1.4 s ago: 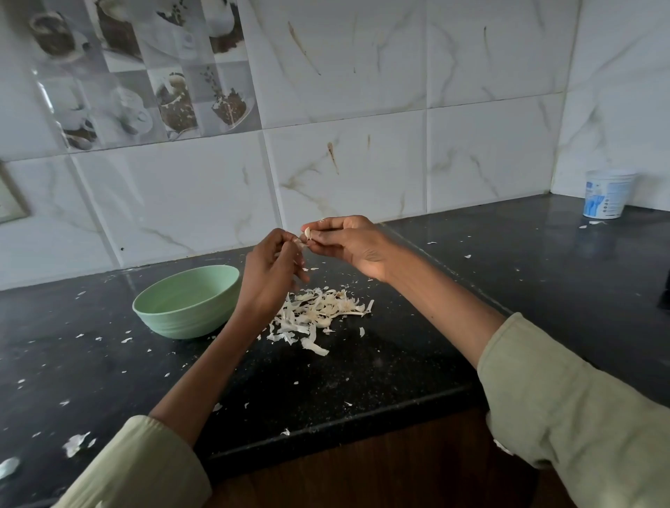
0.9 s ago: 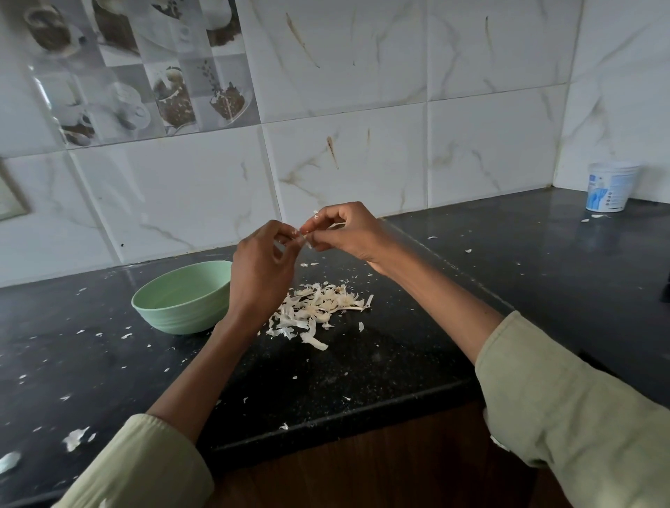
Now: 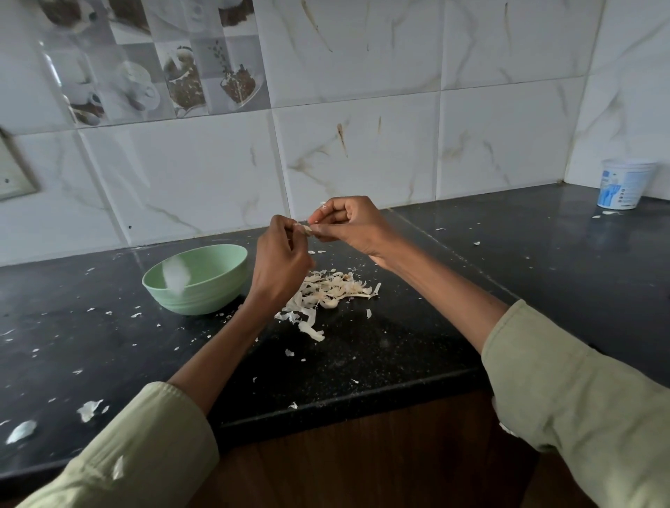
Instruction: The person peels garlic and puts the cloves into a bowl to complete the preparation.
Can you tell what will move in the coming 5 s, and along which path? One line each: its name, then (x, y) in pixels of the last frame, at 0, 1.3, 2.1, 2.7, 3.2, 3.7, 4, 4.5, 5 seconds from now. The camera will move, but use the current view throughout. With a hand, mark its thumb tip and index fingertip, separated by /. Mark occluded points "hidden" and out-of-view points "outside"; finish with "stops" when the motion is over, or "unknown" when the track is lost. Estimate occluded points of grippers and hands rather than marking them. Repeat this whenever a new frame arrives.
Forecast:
garlic clove: (307, 228) (303, 224) (316, 225) (308, 236) (308, 232) (314, 232) (310, 231) (314, 220) (316, 215)
left hand: (298, 228)/(299, 233) (294, 227)/(305, 231) (319, 239)/(309, 241) (307, 240)/(305, 243) (305, 235)/(303, 237) (308, 240)/(306, 237) (300, 239)/(306, 240) (290, 245)/(301, 242) (307, 224)/(299, 217)

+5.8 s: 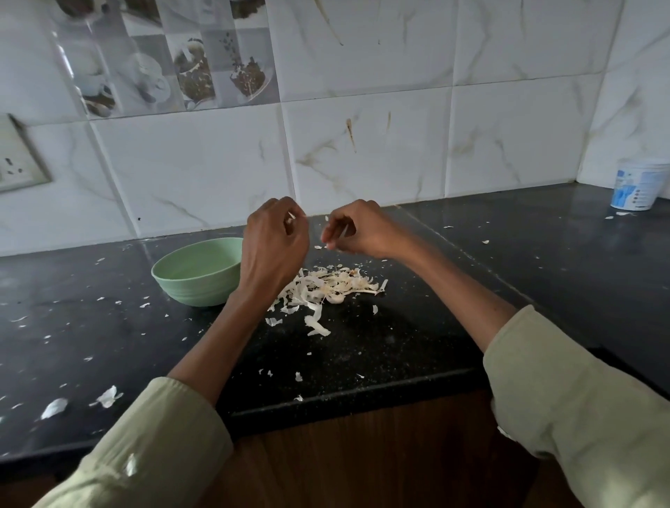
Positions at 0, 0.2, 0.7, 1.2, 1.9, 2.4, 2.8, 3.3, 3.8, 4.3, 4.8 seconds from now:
garlic clove: (336, 297) (336, 297) (333, 296) (342, 243) (329, 246) (344, 229) (348, 235) (346, 229) (357, 258) stops
left hand: (296, 218)/(303, 227) (263, 213)/(259, 240) (238, 245)/(245, 249) (332, 238)/(330, 243) (331, 251)/(327, 253) (331, 256)/(336, 255) (318, 250)/(336, 250) (315, 242)/(329, 245) (312, 247)/(327, 248) (310, 250)/(326, 249) (318, 251)/(328, 252)
right hand: (331, 249)/(327, 241) (332, 273)/(327, 260) (339, 303)/(334, 292) (347, 243)/(342, 241) (335, 246)/(335, 239) (345, 231)/(339, 226) (346, 242)/(349, 235) (343, 226)/(343, 227) (352, 267)/(352, 260) (369, 259)/(364, 256) (358, 261)/(355, 257)

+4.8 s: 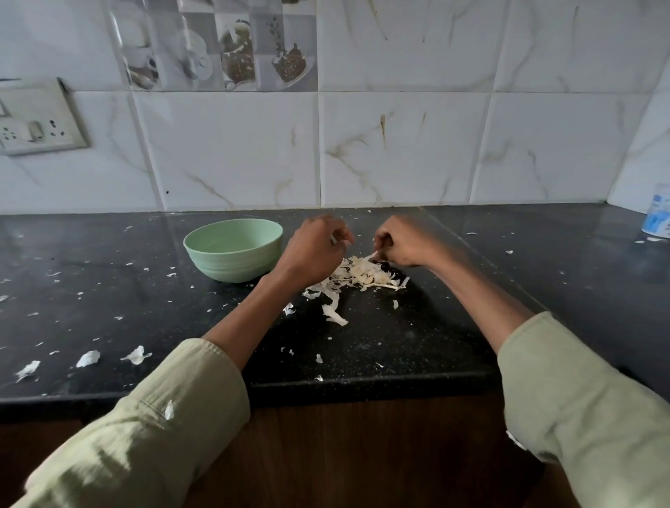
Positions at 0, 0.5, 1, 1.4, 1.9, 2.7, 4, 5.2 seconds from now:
garlic clove: (377, 253) (350, 219) (349, 215) (344, 215) (348, 217) (345, 219) (356, 222) (347, 227)
left hand: (342, 242)/(352, 244) (352, 225)/(343, 222) (348, 219)/(345, 219) (342, 215)/(341, 219) (344, 224)/(345, 226) (348, 222)/(342, 228) (347, 242)/(344, 240) (345, 227)/(334, 235)
right hand: (380, 256)/(377, 252) (355, 223)/(353, 218) (353, 216)/(351, 214) (352, 221)/(350, 214) (355, 222)/(354, 215) (352, 221)/(348, 222) (358, 230)/(363, 221) (349, 233)/(356, 229)

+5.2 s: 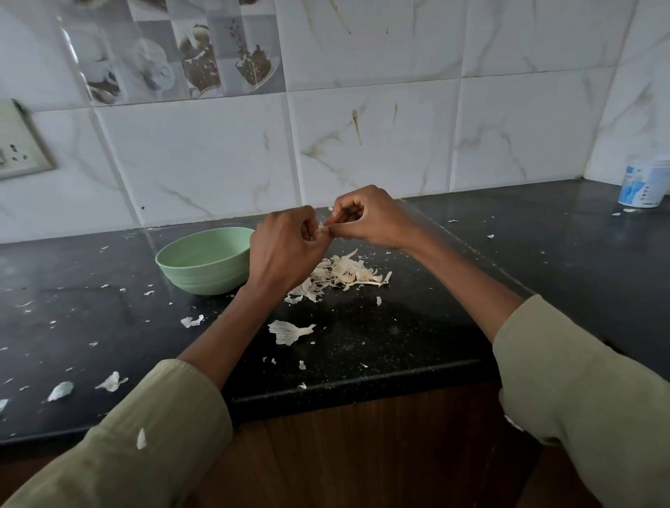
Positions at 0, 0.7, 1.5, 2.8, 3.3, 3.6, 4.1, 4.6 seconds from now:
garlic clove: (325, 227) (327, 217) (331, 217) (397, 341) (330, 221) (328, 237) (334, 239) (334, 235)
left hand: (322, 228)/(311, 237) (325, 218)/(324, 224) (327, 221)/(328, 231) (331, 242)/(323, 259) (314, 240)/(307, 258) (313, 238)/(313, 253) (338, 235)/(322, 249) (326, 245)/(324, 233)
right hand: (327, 233)/(334, 228) (337, 217)/(334, 211) (337, 219)/(335, 211) (402, 347)/(393, 333) (329, 220)/(324, 220) (331, 239)/(330, 236) (334, 240)/(335, 234) (343, 235)/(339, 228)

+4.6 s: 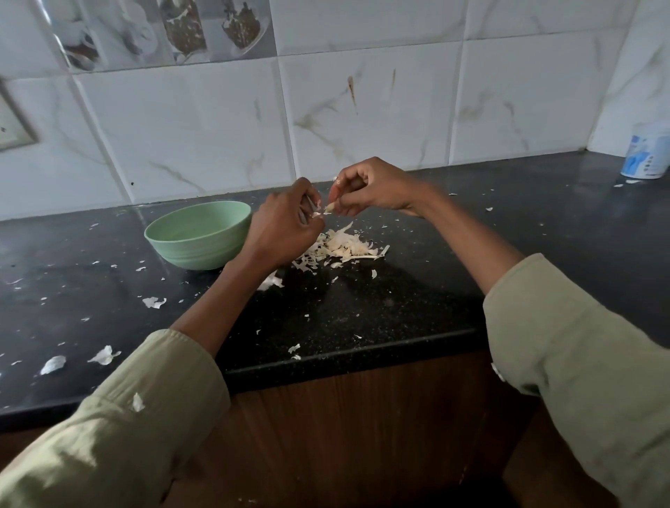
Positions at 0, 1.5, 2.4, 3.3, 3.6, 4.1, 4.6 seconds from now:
garlic clove: (329, 208) (323, 206) (320, 202) (322, 199) (317, 203) (318, 187) (321, 190)
left hand: (320, 218)/(318, 206) (323, 202)/(321, 214) (317, 201)/(318, 204) (318, 198)/(317, 205) (308, 200)/(313, 208) (308, 193)/(314, 200) (320, 194)/(313, 195)
right hand: (338, 207)/(334, 201) (323, 211)/(332, 206) (318, 201)/(331, 201) (327, 207)/(332, 195) (318, 209)/(323, 202) (328, 190)/(331, 184) (325, 193)/(332, 189)

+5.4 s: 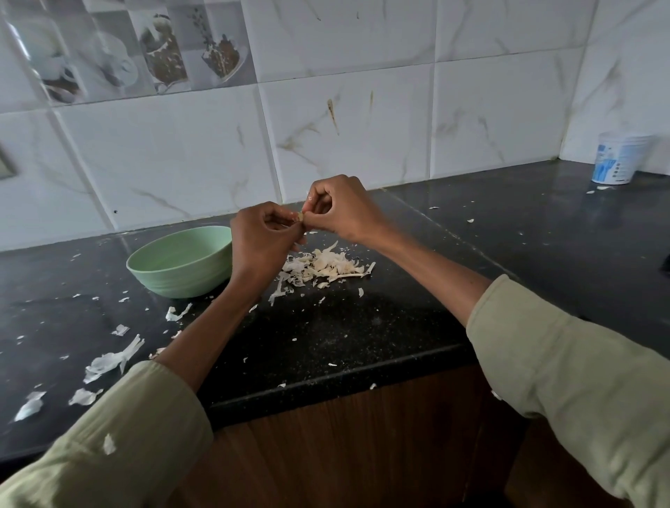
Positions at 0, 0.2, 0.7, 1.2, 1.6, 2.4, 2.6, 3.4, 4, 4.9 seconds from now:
garlic clove: (300, 217) (300, 214) (295, 210) (290, 215) (289, 214) (296, 212) (294, 212) (306, 205) (297, 206) (298, 211)
left hand: (304, 223)/(297, 222) (306, 220)/(299, 220) (296, 212)/(292, 214) (280, 212)/(291, 227) (286, 203)/(294, 229) (307, 215)/(292, 225) (306, 217)/(293, 228) (292, 211)/(296, 207) (297, 211)/(298, 219) (298, 208)/(296, 220)
right hand: (305, 221)/(310, 217) (304, 218)/(310, 215) (312, 237)/(324, 229) (292, 242)/(299, 213) (290, 242)/(301, 214) (314, 205)/(298, 209) (302, 210)/(302, 210) (312, 212)/(311, 199) (304, 210)/(309, 204) (298, 217)/(305, 210)

